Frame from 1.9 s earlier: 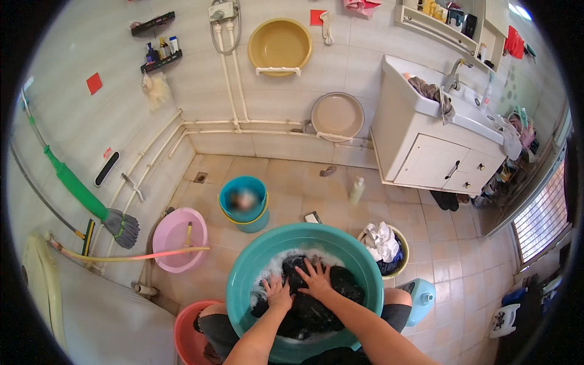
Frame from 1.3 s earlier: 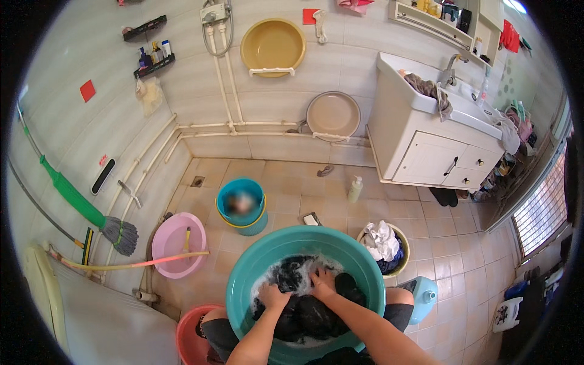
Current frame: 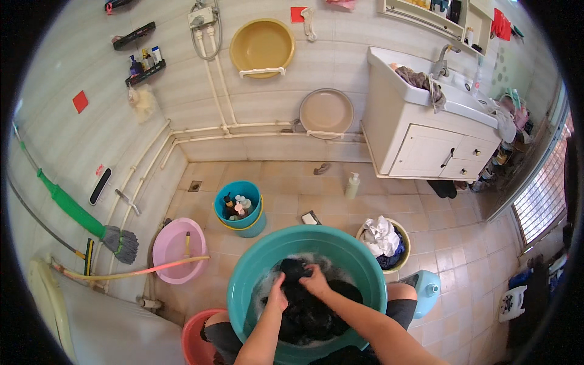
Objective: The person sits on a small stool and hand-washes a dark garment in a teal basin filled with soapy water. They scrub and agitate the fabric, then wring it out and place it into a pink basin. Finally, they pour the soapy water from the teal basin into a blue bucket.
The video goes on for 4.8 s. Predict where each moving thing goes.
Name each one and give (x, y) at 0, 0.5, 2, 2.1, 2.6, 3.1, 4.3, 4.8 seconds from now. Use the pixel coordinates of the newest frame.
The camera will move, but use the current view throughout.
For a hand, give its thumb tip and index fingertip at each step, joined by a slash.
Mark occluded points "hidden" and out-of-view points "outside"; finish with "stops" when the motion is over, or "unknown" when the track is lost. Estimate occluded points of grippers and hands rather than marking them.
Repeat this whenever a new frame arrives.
left hand: (283, 274)/(289, 276) (285, 276)/(286, 278) (284, 285)/(275, 285) (284, 276)/(285, 280) (287, 275)/(291, 279) (280, 276)/(284, 280) (281, 277)/(295, 278) (292, 273)/(290, 278)
right hand: (300, 279)/(305, 267) (285, 278)/(290, 279) (312, 275)/(317, 267) (301, 277)/(303, 270) (294, 270)/(300, 273) (298, 276)/(307, 269) (275, 305)/(280, 299) (331, 261)/(333, 260)

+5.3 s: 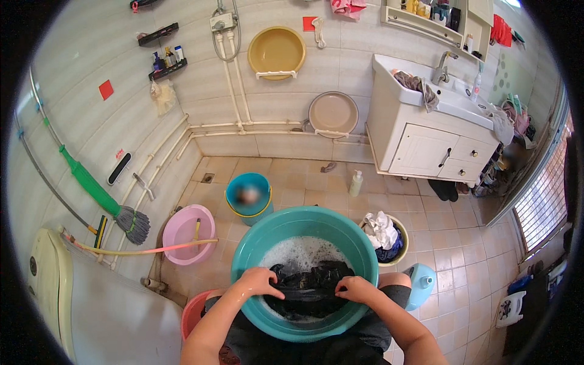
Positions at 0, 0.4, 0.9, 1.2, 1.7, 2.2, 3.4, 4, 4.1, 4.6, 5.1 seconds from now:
left hand: (281, 298)/(272, 283) (275, 274)/(275, 269) (277, 265)/(277, 244) (306, 289)/(306, 269) (263, 266)/(260, 256) (295, 278)/(290, 249) (288, 259)/(283, 257) (292, 253)/(294, 258) (291, 251)/(289, 252) (284, 249)/(297, 254) (293, 251)/(286, 259)
right hand: (338, 295)/(338, 291) (333, 288)/(333, 276) (316, 265)/(311, 257) (323, 265)/(317, 256) (349, 263)/(349, 253) (311, 271)/(305, 264) (302, 261)/(308, 248) (298, 247)/(303, 254) (309, 244)/(314, 248) (284, 274)/(287, 259) (303, 247)/(307, 253)

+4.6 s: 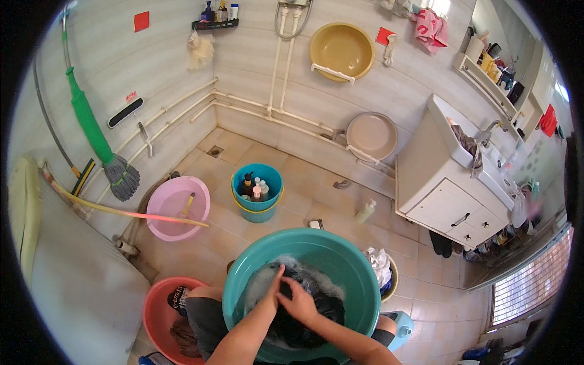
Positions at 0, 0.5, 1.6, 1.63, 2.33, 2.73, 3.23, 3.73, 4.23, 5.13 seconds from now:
left hand: (283, 264)/(293, 272) (292, 269)/(280, 272) (291, 266)/(288, 270) (288, 266)/(284, 269) (287, 271)/(295, 276) (285, 266)/(277, 268) (283, 268)/(294, 273) (291, 268)/(288, 270) (286, 269)/(294, 271) (284, 272)/(278, 271)
right hand: (279, 295)/(286, 279) (304, 268)/(305, 273) (307, 271)/(309, 271) (305, 274)/(309, 271) (275, 295)/(280, 293) (304, 279)/(309, 275) (273, 298)/(278, 289) (309, 272)/(312, 272) (275, 296)/(281, 281) (299, 279)/(308, 270)

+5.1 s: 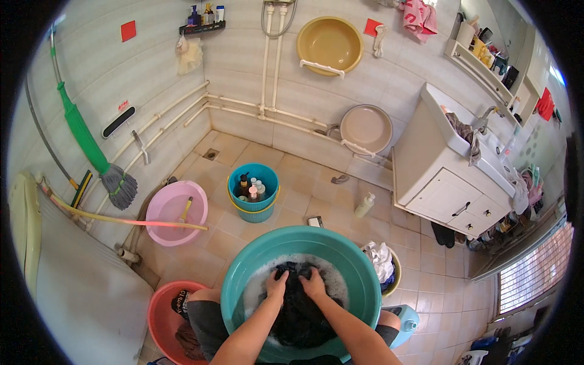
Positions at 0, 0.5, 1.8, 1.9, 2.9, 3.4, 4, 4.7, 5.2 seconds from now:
left hand: (284, 271)/(279, 271) (289, 277)/(292, 277) (286, 275)/(286, 272) (283, 273)/(281, 271) (297, 253)/(290, 253) (277, 302)/(268, 290) (286, 290)/(288, 280) (288, 284)/(272, 272) (281, 267)/(292, 271)
right hand: (299, 277)/(308, 268) (288, 280)/(293, 287) (304, 271)/(311, 272) (302, 276)/(310, 273) (329, 271)/(335, 276) (305, 294)/(297, 273) (323, 300)/(318, 291) (295, 292)/(303, 273) (280, 294)/(285, 284)

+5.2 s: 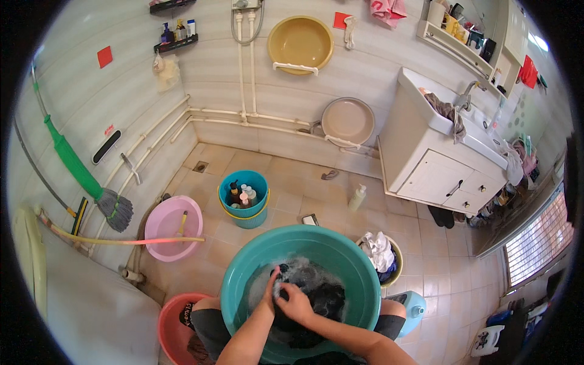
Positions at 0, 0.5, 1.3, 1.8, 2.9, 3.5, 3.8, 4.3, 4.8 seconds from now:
left hand: (277, 268)/(289, 271) (286, 270)/(278, 271) (285, 274)/(289, 278) (276, 277)/(268, 276) (279, 275)/(270, 278) (288, 279)/(288, 283) (278, 270)/(274, 270) (280, 273)/(289, 279) (285, 268)/(285, 271)
right hand: (280, 295)/(283, 285) (301, 263)/(304, 267) (273, 294)/(277, 292) (298, 286)/(309, 276) (302, 280)/(312, 273) (283, 278)/(288, 281) (303, 274)/(310, 270) (271, 299)/(276, 297) (305, 262)/(309, 269)

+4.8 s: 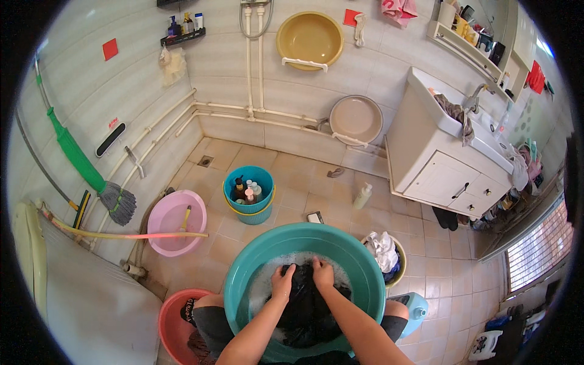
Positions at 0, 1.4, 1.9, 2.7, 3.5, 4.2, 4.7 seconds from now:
black garment: (307, 307) (307, 309) (306, 311) (308, 298) (321, 302) (307, 295) (304, 306)
left hand: (289, 266)/(288, 269) (286, 274)/(277, 276) (291, 271)/(289, 278) (282, 303)/(275, 292) (290, 294)/(289, 267) (276, 265)/(269, 257) (284, 285)/(271, 280)
right hand: (309, 260)/(313, 268) (304, 275)/(317, 267) (298, 270)/(302, 273) (305, 314)/(307, 279) (356, 281)/(353, 275) (329, 267)/(328, 267) (304, 285)/(305, 275)

